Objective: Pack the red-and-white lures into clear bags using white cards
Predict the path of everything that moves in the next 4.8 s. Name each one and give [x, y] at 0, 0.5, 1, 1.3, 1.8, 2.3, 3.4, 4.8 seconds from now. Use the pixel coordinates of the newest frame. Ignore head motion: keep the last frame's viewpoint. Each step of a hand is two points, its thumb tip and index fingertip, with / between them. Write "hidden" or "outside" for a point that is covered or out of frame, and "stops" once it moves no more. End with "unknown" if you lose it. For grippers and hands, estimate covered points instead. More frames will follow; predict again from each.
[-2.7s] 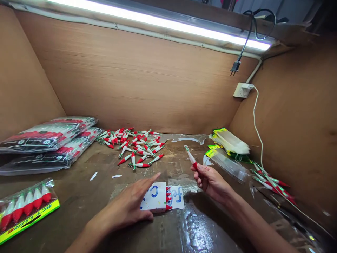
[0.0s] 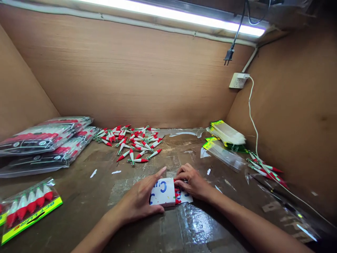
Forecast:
white card sleeve with blue lettering: [168, 192] [171, 190] [192, 191] [193, 193] [193, 193] [181, 193] [228, 191] [198, 204]
clear bag with yellow header: [224, 153] [219, 147] [225, 148] [229, 155] [207, 172] [165, 166] [167, 187] [155, 196]
left hand: [161, 210]/[164, 169] [162, 203]/[168, 175] [187, 204]/[193, 174] [201, 181]/[206, 156] [190, 170]/[185, 179] [156, 164]/[148, 168] [155, 188]/[167, 182] [189, 219]/[181, 202]
right hand: [176, 183]/[172, 183] [222, 152]/[222, 153] [225, 150]/[225, 152] [211, 162]/[210, 162] [208, 159]/[209, 166] [183, 217]/[177, 177] [236, 204]/[238, 196] [217, 221]/[205, 204]

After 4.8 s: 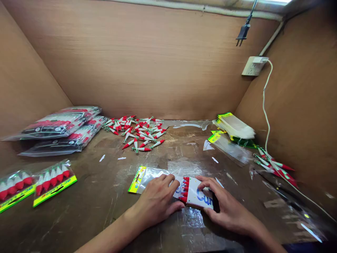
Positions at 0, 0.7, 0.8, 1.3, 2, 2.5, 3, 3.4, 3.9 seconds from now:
white card sleeve with blue lettering: [196, 193] [197, 195] [199, 196] [194, 202] [193, 205] [185, 166] [136, 135] [159, 156] [187, 129]
clear bag with yellow header: [152, 181] [152, 188] [153, 188] [156, 189] [157, 189] [176, 175] [149, 156] [167, 187] [175, 195]
left hand: [184, 204]/[178, 189] [174, 197]/[177, 197] [175, 198]/[176, 199] [184, 210]/[188, 192] [191, 233]/[192, 182] [190, 188]/[189, 162] [135, 146]/[146, 130] [154, 156]/[173, 145] [162, 157]/[177, 150]
right hand: [212, 209]/[202, 193] [215, 215]/[204, 197] [216, 216]/[205, 197] [211, 222]/[197, 200] [204, 226]/[194, 192] [209, 180]/[218, 141] [205, 156]/[206, 138] [197, 153]/[194, 140] [192, 120]/[189, 122]

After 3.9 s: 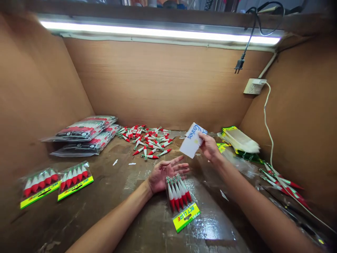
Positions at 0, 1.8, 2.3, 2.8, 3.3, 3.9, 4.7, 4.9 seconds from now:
white card sleeve with blue lettering: [193, 140] [201, 153] stops
clear bag with yellow header: [181, 200] [189, 189] [187, 182] [188, 186] [183, 191] [182, 197] [181, 182] [183, 186]
right hand: [198, 132]/[195, 134] [194, 163]/[192, 167] [199, 160]/[194, 160] [198, 161]/[193, 163] [191, 167]/[189, 169] [180, 164]/[179, 166] [257, 170]/[259, 175] [246, 169]/[238, 168]

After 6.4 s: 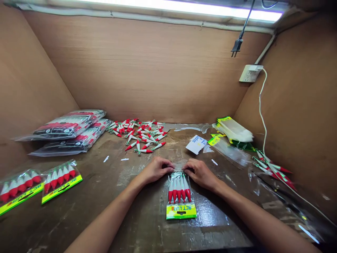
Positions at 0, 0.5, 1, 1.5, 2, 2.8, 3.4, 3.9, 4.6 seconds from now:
white card sleeve with blue lettering: [196, 145] [196, 145] [196, 145] [196, 145] [196, 145] [196, 145] [196, 145] [200, 137] [161, 159]
clear bag with yellow header: [180, 194] [180, 194] [180, 196] [179, 198] [178, 200] [179, 196] [177, 191] [72, 172] [72, 172]
left hand: [175, 170]/[177, 170] [178, 179]/[182, 167] [177, 181]/[182, 174] [176, 181]/[183, 176] [169, 185]/[178, 179] [179, 174]/[175, 172] [172, 166]/[171, 169] [60, 159]/[53, 157] [151, 167]/[149, 145]
right hand: [186, 170]/[184, 172] [187, 171]/[185, 172] [190, 175]/[183, 174] [190, 183]/[186, 184] [193, 189]/[185, 182] [188, 174]/[188, 174] [193, 168]/[193, 172] [193, 156]/[189, 142] [172, 151]/[165, 152]

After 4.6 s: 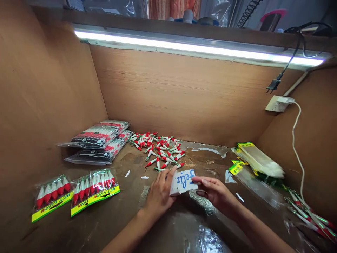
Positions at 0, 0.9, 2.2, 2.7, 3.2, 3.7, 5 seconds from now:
white card sleeve with blue lettering: [183, 182] [179, 186] [179, 194] [179, 194] [179, 193] [183, 183] [185, 190]
red-and-white lure: hidden [198, 164] [183, 198] [183, 198] [183, 198] [188, 191] [191, 201]
red-and-white lure: hidden hidden hidden hidden [178, 155] [196, 179] [192, 188]
left hand: [175, 191]/[176, 167] [174, 204]/[176, 172] [174, 210]/[175, 179] [174, 211]/[175, 180] [174, 210]/[176, 179] [178, 196]/[177, 170] [182, 205]/[183, 174]
right hand: [202, 179]/[192, 177] [204, 169]/[198, 170] [167, 157]/[167, 158] [165, 157]/[166, 156] [181, 151]/[180, 151] [206, 176]/[204, 174] [197, 189]/[196, 189]

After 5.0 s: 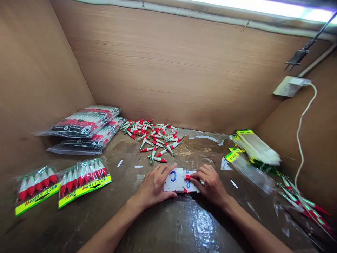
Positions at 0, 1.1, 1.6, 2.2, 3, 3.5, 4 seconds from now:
white card sleeve with blue lettering: [179, 180] [179, 187] [179, 187] [181, 185] [181, 180] [179, 183] [181, 187]
red-and-white lure: [187, 177] [185, 189] [185, 189] [185, 189] hidden hidden hidden
red-and-white lure: hidden hidden [183, 148] [197, 156] [189, 176] [188, 181] hidden
left hand: [175, 195]/[177, 165] [175, 203]/[178, 170] [172, 205]/[176, 170] [173, 197]/[179, 172] [175, 194]/[178, 166] [177, 198]/[180, 168] [174, 205]/[178, 172]
right hand: [192, 179]/[191, 179] [160, 142]/[164, 141] [192, 148]/[191, 149] [208, 161]/[205, 165] [193, 175]/[192, 176] [192, 181]/[187, 180] [156, 151]/[152, 152]

